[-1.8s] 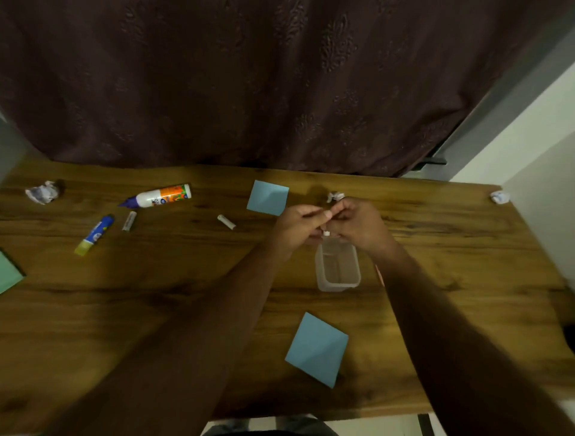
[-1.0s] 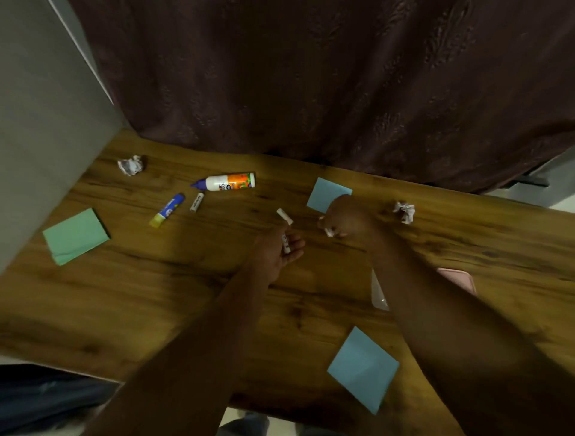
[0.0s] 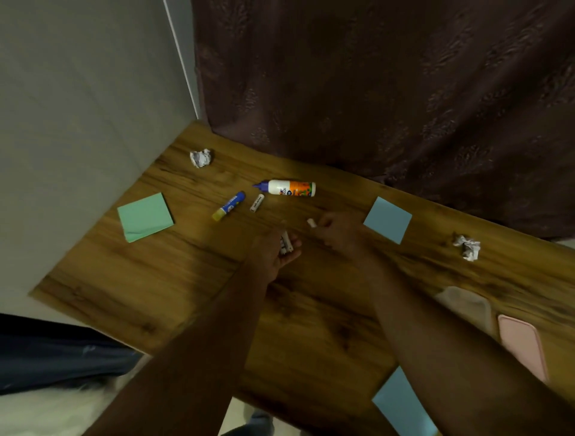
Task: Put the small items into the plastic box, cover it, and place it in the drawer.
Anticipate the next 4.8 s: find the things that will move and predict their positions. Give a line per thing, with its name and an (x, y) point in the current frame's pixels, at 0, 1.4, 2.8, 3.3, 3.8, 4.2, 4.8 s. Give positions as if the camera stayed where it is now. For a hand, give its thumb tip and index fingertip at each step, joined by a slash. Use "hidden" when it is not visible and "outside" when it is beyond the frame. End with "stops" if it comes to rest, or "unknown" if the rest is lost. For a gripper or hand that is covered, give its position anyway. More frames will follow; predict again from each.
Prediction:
bunch of small white erasers: (286, 244) (417, 256) (462, 343) stops
small white eraser: (257, 203) (435, 253) hidden hidden hidden hidden hidden
left hand: (288, 224)/(291, 233) (433, 241)/(429, 238) (469, 318)/(480, 307) (474, 330)/(475, 305) (474, 327)/(463, 306) (469, 306)/(468, 303) (463, 284)/(463, 283)
right hand: (311, 225)/(320, 235) (429, 243)/(438, 238) (478, 325)/(476, 323) (487, 348)/(483, 330) (488, 347)/(499, 337) (485, 343)/(487, 325) (532, 338)/(537, 336)

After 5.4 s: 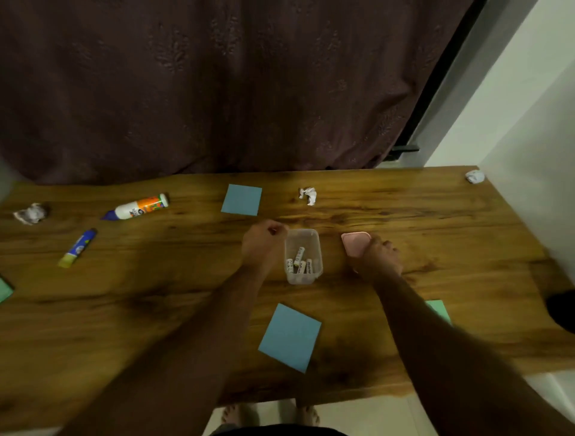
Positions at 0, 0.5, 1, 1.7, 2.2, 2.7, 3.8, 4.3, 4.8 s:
clear plastic box: (303, 256) (303, 256) (303, 256) (306, 275) (307, 273) (306, 275) (307, 271) (308, 269) (312, 265)
pink plastic lid: (357, 245) (304, 214) (315, 241) (317, 266) (317, 261) (317, 260) (315, 261) (318, 264) (319, 265)
left hand: (283, 224)/(284, 225) (285, 214)/(289, 229) (289, 235)/(286, 237) (289, 251)/(284, 252) (291, 250)/(288, 253) (290, 251)/(288, 254) (289, 243)/(287, 253) (299, 265)/(288, 268) (294, 253)/(286, 248)
right hand: (349, 259)/(374, 244) (297, 202)/(299, 203) (308, 226)/(306, 217) (312, 253)/(315, 233) (315, 251)/(320, 247) (315, 252)/(317, 252) (306, 234)/(311, 235) (313, 233)/(325, 235) (325, 241)/(332, 247)

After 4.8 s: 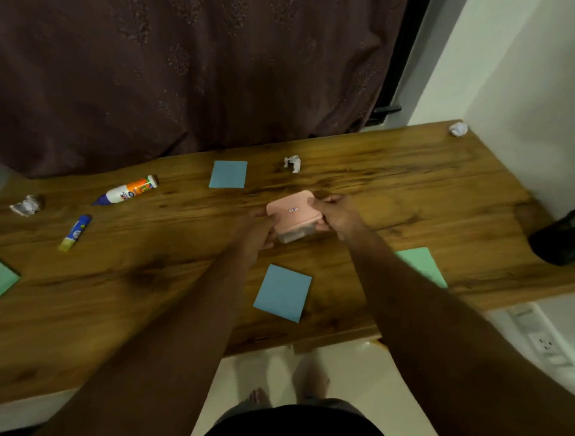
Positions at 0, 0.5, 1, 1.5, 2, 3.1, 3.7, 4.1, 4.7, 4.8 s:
clear plastic box: (296, 223) (384, 258) (433, 294) (453, 277) (459, 305) (488, 371) (464, 366) (466, 368) (451, 328) (449, 327)
pink plastic lid: (294, 210) (389, 243) (437, 279) (447, 263) (451, 293) (483, 359) (462, 360) (464, 362) (450, 321) (448, 320)
wooden desk drawer: hidden (405, 310) (405, 310) (405, 310) (409, 311) (478, 411) stops
left hand: (278, 213)/(271, 211) (367, 239)/(358, 230) (415, 280)/(416, 274) (432, 272)/(424, 261) (434, 300)/(426, 289) (469, 367)/(453, 345) (456, 368)/(434, 353) (452, 376)/(437, 363) (439, 339)/(423, 319) (436, 335)/(422, 317)
right hand: (308, 200)/(316, 206) (416, 243)/(424, 258) (469, 274)/(474, 291) (495, 318)/(482, 329) (477, 317)/(431, 324) outside (483, 365)/(480, 355) (485, 365)/(481, 355) (472, 326)/(467, 316) (470, 323)/(466, 315)

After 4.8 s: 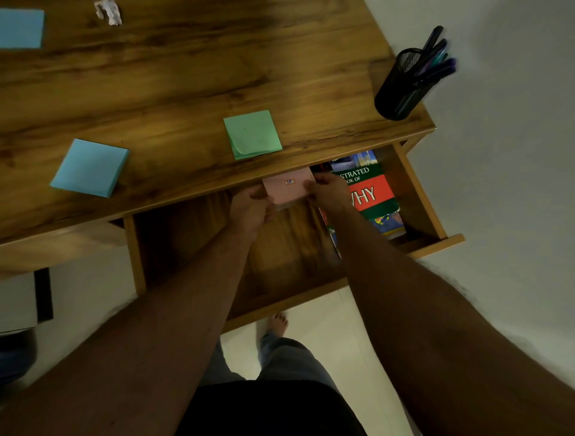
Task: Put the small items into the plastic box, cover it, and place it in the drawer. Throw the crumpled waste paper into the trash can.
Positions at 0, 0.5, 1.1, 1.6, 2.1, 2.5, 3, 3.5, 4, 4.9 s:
clear plastic box: (289, 191) (297, 210) (320, 243) (320, 247) (322, 250) (320, 252) (320, 252) (320, 252) hidden hidden
pink plastic lid: (289, 184) (298, 206) (322, 241) (322, 245) (324, 248) (323, 250) (323, 250) (323, 250) hidden hidden
wooden desk drawer: (286, 249) (286, 249) (286, 249) (286, 249) (286, 249) (286, 252) (282, 232) (274, 203) (270, 188) (218, 183)
left hand: (271, 198)/(264, 185) (273, 200)/(269, 192) (300, 231)/(300, 222) (301, 234)/(300, 227) (301, 233)/(300, 236) (304, 290)/(307, 297) (291, 259)/(294, 260) (249, 220)/(249, 214) (248, 205)/(241, 190) (99, 36)/(106, 36)
right hand: (306, 184)/(309, 179) (301, 225)/(311, 217) (328, 249)/(341, 241) (327, 252)/(340, 244) (334, 221)/(337, 226) (317, 293)/(326, 291) (306, 258)/(314, 249) (285, 195)/(299, 189) (310, 150)/(290, 168) (177, 38)/(183, 52)

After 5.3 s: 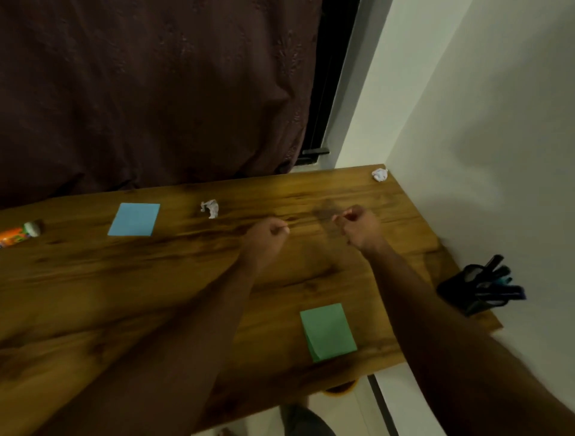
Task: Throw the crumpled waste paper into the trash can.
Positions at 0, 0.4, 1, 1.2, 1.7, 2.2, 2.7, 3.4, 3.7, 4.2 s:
crumpled paper ball: (380, 174) (378, 174) (364, 180) (341, 189) (267, 218) (150, 264) (118, 276) hidden hidden hidden
crumpled paper ball: (210, 209) (210, 209) (210, 209) (210, 209) (210, 209) (207, 210) (206, 218) (43, 254) outside outside
left hand: (287, 228)/(288, 225) (321, 198)/(319, 196) (311, 194)/(309, 194) (300, 186)/(305, 192) (218, 192)/(249, 201) (143, 242)/(151, 246) (76, 246)/(115, 265) (7, 243)/(45, 256) outside outside
right hand: (332, 216)/(336, 218) (370, 181)/(378, 173) (365, 173)/(368, 176) (336, 181)/(335, 188) (227, 205)/(229, 204) (201, 220)/(205, 203) (193, 219)/(202, 214) (23, 220)/(20, 235) outside outside

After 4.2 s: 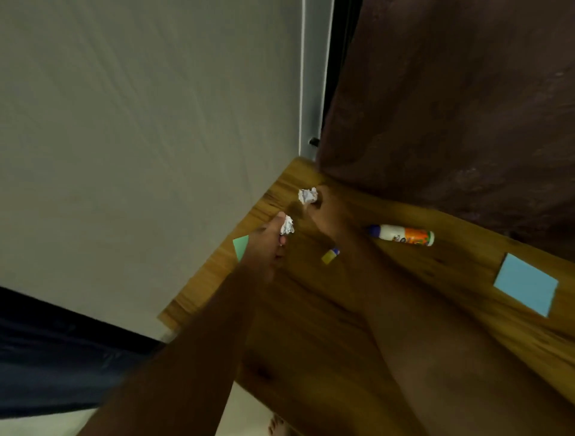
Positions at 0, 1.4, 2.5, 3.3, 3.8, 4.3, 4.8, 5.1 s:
crumpled paper ball: (287, 225) outside hidden outside outside outside outside outside
crumpled paper ball: (308, 196) outside hidden hidden hidden hidden hidden outside
left hand: (285, 213)/(287, 231) outside unknown
right hand: (305, 202)/(315, 192) outside unknown

